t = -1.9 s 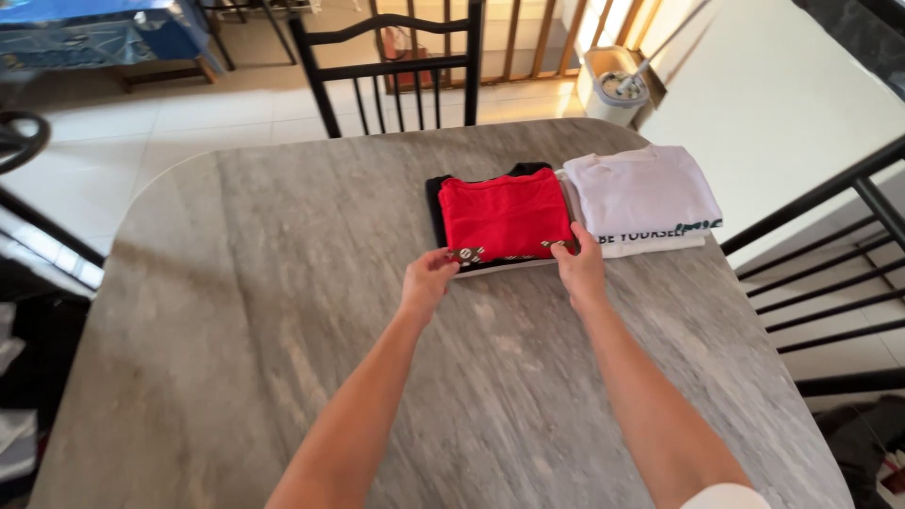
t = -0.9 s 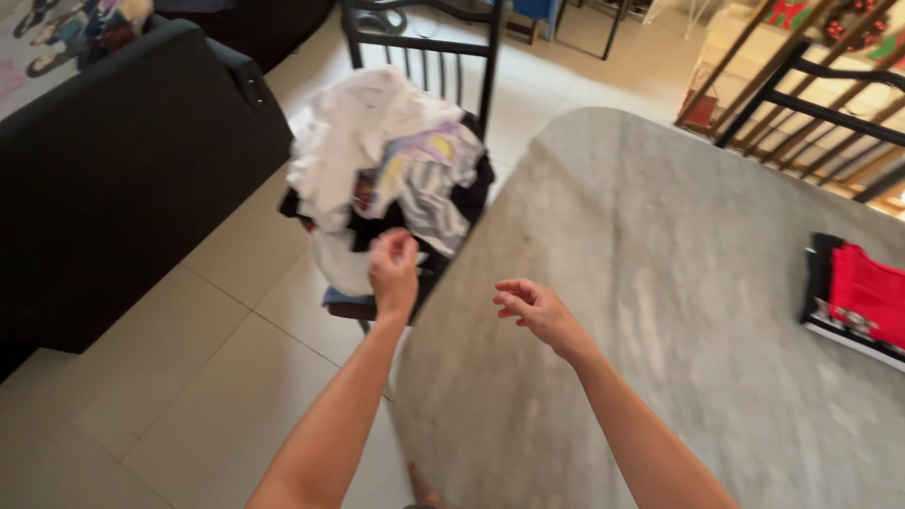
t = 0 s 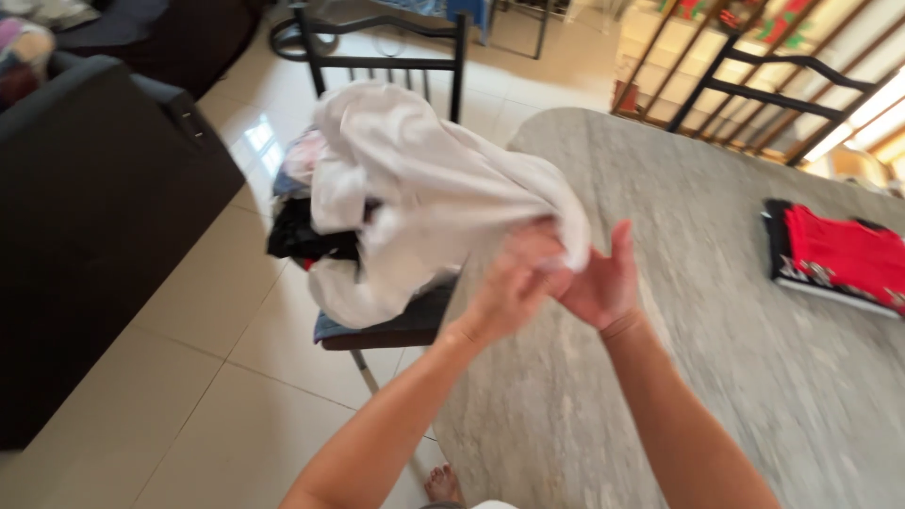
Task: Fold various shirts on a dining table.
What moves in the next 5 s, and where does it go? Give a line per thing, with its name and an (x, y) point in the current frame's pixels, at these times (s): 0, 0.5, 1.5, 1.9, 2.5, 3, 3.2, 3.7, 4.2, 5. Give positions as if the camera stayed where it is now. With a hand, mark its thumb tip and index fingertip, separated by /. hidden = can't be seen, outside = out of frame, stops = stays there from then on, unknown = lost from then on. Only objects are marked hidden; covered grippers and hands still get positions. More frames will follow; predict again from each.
plain white T-shirt: (438, 184) (618, 372) (711, 345) (704, 362) (726, 371) (756, 348) (796, 360) (782, 402) (689, 418) (701, 396)
left hand: (563, 275)/(562, 256) (630, 377)/(637, 373) (538, 309)/(537, 307) (591, 386)/(592, 343) (583, 352)/(574, 316) (553, 257)/(537, 247) (578, 267)/(587, 245) (540, 171)/(550, 163) (562, 343)/(537, 325) (573, 303)/(555, 271)
right hand: (629, 224)/(540, 224) (764, 412)/(770, 422) (878, 483)/(890, 454) (833, 492)/(891, 466) outside/(873, 479) outside outside outside (790, 451)/(822, 428) (806, 462)/(832, 438)

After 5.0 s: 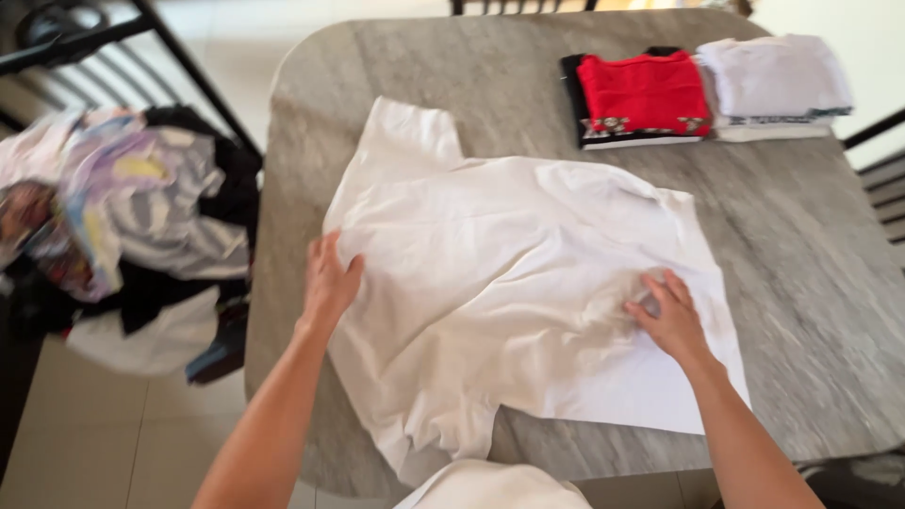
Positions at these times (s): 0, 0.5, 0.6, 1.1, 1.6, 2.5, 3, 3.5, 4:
plain white T-shirt: (523, 290) (518, 304) (516, 309) (516, 319) (522, 300) (499, 280) (524, 292) (537, 295) (552, 312)
left hand: (362, 258)/(335, 232) (314, 336)/(314, 337) (330, 345)/(332, 346) (378, 358)/(357, 333) (433, 327)/(405, 288) (390, 196)/(367, 173) (477, 337)/(471, 303) (490, 388)/(475, 352) (474, 503)/(468, 463)
right hand: (628, 308)/(647, 276) (607, 354)/(617, 313) (626, 357)/(642, 319) (634, 365)/(655, 337) (639, 304)/(651, 281) (612, 203)/(633, 181) (601, 313)/(613, 285) (637, 379)/(651, 343) (766, 434)/(770, 409)

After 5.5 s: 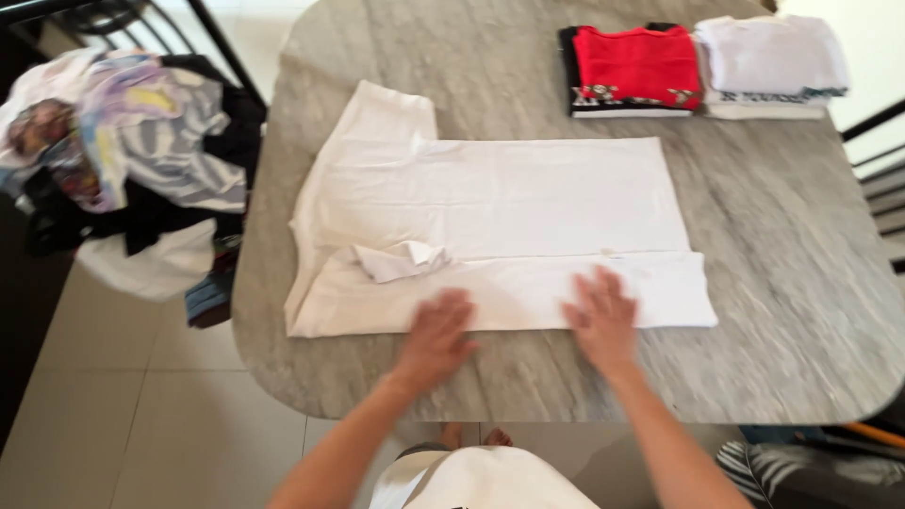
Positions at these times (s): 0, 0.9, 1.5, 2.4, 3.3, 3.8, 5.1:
plain white T-shirt: (495, 238) (492, 220) (491, 224) (488, 272) (496, 254) (488, 269) (476, 277)
left hand: (472, 344)/(468, 305) (354, 256)/(360, 262) (378, 280)/(366, 257) (472, 261)/(456, 224) (342, 147)/(336, 147) (304, 206)/(294, 186) (299, 198)/(266, 198)
right hand: (564, 307)/(578, 277) (453, 255)/(455, 263) (452, 285)/(449, 261) (546, 246)/(558, 217) (649, 184)/(653, 179) (699, 239)/(695, 244) (433, 271)/(441, 235)

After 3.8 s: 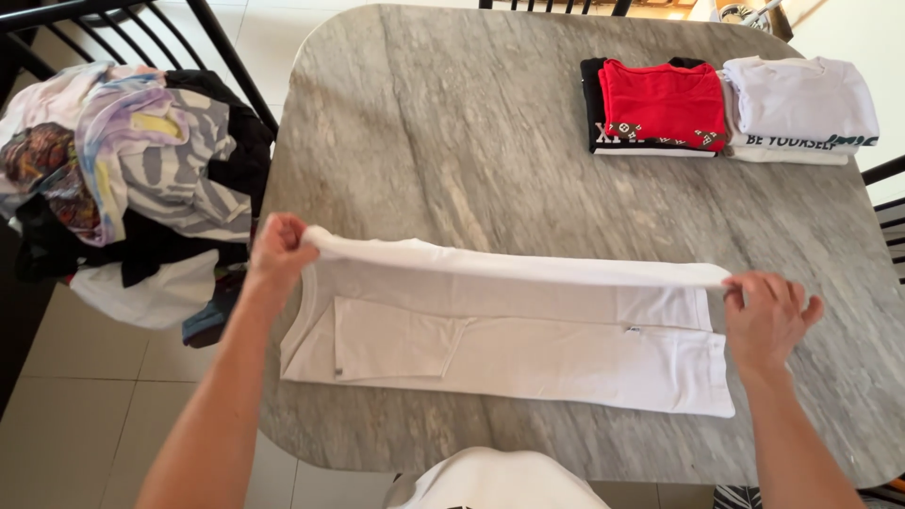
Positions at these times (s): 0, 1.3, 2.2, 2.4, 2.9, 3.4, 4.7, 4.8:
plain white T-shirt: (509, 322) (496, 331) (502, 337) (502, 335) (584, 325) (573, 334) (526, 334) (524, 338)
left hand: (317, 251)/(306, 230) (311, 240)/(277, 238) (363, 298)/(349, 265) (395, 315)/(389, 284) (514, 353)/(517, 309) (487, 319)/(489, 308) (515, 320)/(500, 283) (483, 308)/(468, 274)
right hand: (735, 295)/(731, 300) (450, 320)/(459, 282) (680, 327)/(711, 308) (677, 337)/(728, 338) (816, 309)/(783, 303) (669, 278)/(653, 269) (562, 321)/(562, 289) (562, 321)/(564, 290)

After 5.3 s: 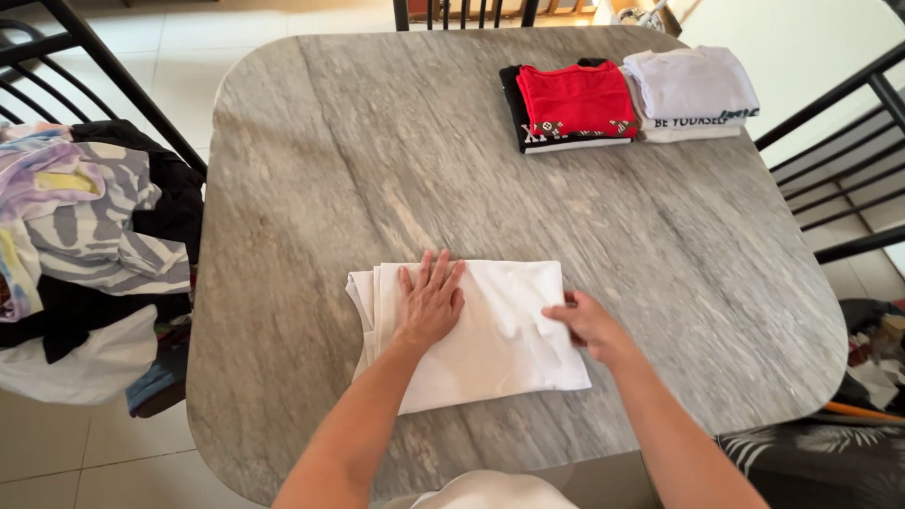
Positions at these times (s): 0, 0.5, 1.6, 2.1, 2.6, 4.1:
plain white T-shirt: (470, 334) (427, 336) (429, 323) (514, 311) (505, 315) (705, 107)
left hand: (459, 292)/(461, 263) (458, 441)/(461, 410) (428, 339)/(419, 310) (434, 301)/(436, 287) (468, 350)/(459, 315) (671, 101)/(650, 73)
right hand: (545, 312)/(554, 301) (456, 312)/(474, 269) (450, 313)/(459, 311) (502, 384)/(496, 351) (519, 355)/(535, 324) (759, 111)/(748, 107)

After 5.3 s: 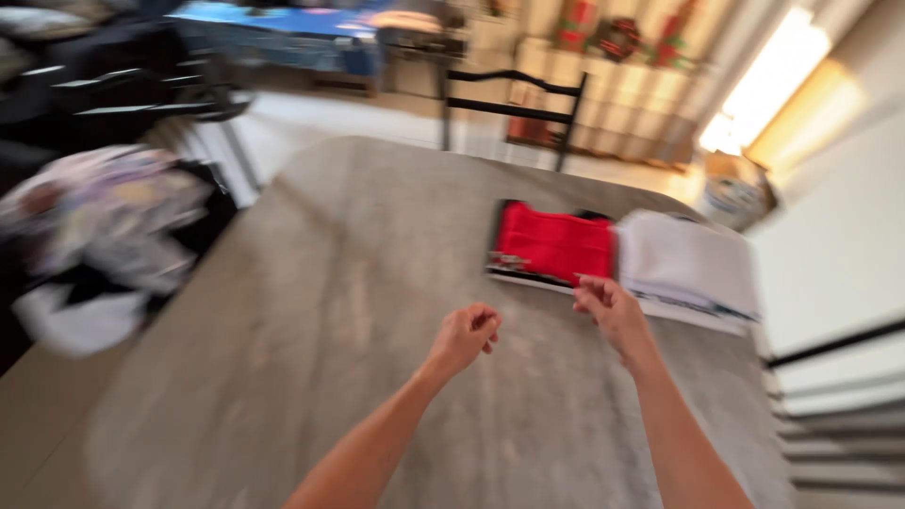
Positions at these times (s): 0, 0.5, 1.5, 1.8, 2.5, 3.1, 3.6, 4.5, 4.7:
pastel tie-dye shirt: (92, 191) (92, 191) (57, 195) (3, 177) (185, 402) (301, 435) (351, 455) (412, 389) (415, 393)
left hand: (499, 318)/(498, 321) (142, 437)/(156, 437) outside outside (152, 348)/(151, 336) (288, 489)/(304, 485) (353, 418)/(368, 392) (305, 410)/(314, 403) (315, 381)/(327, 377)
right hand: (580, 293)/(578, 282) (229, 391)/(246, 375) (74, 235)/(84, 234) (40, 128)/(46, 136) (379, 433)/(406, 423) (406, 435)/(413, 425) (420, 383)/(417, 364) outside/(508, 495) outside

